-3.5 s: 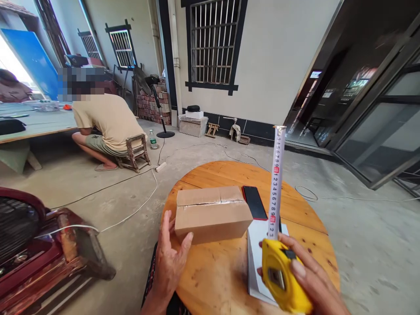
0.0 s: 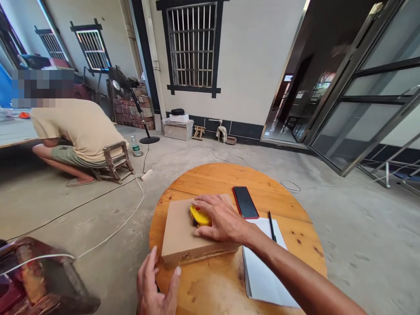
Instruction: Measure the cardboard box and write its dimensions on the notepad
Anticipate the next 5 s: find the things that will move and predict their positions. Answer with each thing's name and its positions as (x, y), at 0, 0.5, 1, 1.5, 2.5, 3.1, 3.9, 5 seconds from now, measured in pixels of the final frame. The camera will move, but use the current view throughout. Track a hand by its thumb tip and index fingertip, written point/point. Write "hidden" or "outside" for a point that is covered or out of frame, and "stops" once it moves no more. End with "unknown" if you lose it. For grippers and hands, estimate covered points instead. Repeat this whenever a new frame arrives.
brown cardboard box: (196, 230) (198, 217) (194, 216) stops
yellow tape measure: (200, 215) (198, 203) stops
black pen: (272, 227) (272, 227) (276, 230) (321, 228) (292, 226) stops
left hand: (176, 264)/(155, 247) (176, 239)/(164, 232) (246, 283)/(253, 274) (280, 270)/(285, 255) (288, 266)/(280, 242) stops
right hand: (199, 234)/(193, 205) (235, 232)/(231, 217) (283, 235)/(276, 237) (317, 225)/(310, 229) (278, 220)/(276, 224) stops

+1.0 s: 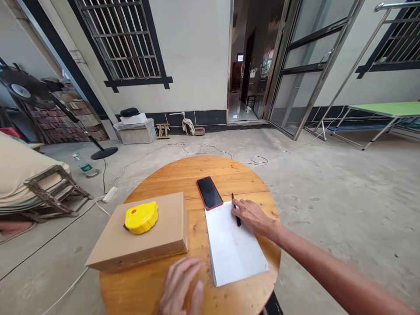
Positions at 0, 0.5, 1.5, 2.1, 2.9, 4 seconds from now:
black pen: (236, 210) (264, 198) (247, 202) stops
left hand: (203, 279)/(209, 267) (240, 247)/(244, 230) (248, 239)/(241, 219) stops
right hand: (242, 212)/(237, 217) (261, 196)/(258, 200) (236, 201)/(236, 205) stops

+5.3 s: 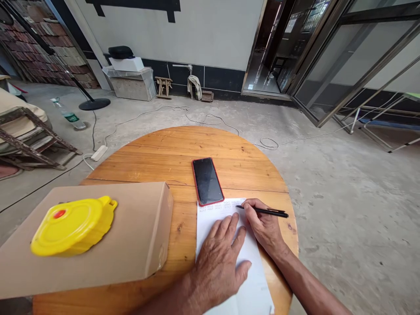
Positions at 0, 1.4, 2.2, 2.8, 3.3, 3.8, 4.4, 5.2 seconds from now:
right hand: (246, 205)/(242, 208) (246, 205)/(243, 209) (248, 204)/(244, 208) (250, 202)/(248, 208) (249, 202)/(246, 207) (249, 203)/(246, 207) (250, 203)/(247, 209) (254, 201)/(250, 196)

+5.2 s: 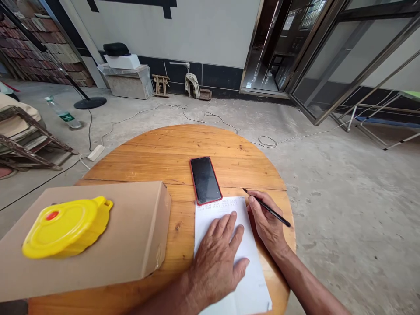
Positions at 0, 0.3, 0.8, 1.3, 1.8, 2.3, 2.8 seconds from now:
black pen: (267, 207) (262, 202) (249, 209) (230, 223) stops
left hand: (249, 262)/(244, 228) (248, 261)/(242, 228) (243, 283)/(240, 244) (207, 308)/(218, 275) (212, 299)/(217, 275) outside/(220, 281) outside
right hand: (251, 199)/(248, 194) (252, 198)/(247, 190) (252, 214)/(239, 196) (256, 215)/(243, 204) (259, 215)/(247, 210) (260, 215)/(251, 208) (229, 215)/(226, 199)

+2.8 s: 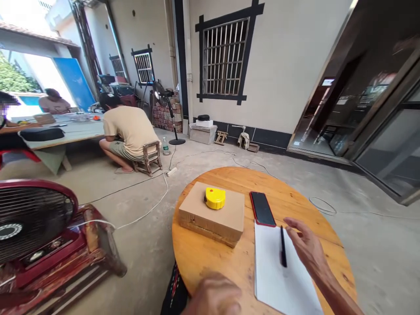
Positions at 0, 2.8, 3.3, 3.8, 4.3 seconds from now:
brown cardboard box: (213, 214) (213, 214) (224, 227) (221, 225) (219, 225)
yellow tape measure: (215, 198) hidden (300, 235) (287, 215) (286, 212)
left hand: (238, 301)/(241, 297) (174, 233)/(172, 223) (187, 218)/(186, 206) stops

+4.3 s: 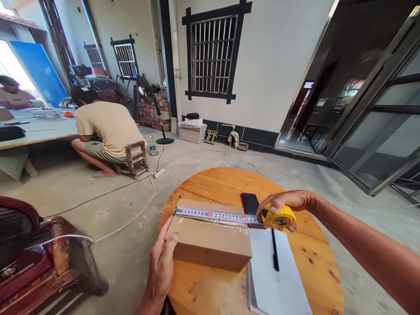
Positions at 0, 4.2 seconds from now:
yellow tape measure: (278, 218) (265, 268)
left hand: (174, 230)/(173, 216) (181, 240)/(181, 226)
right hand: (273, 213)/(259, 221) (265, 259)/(263, 238)

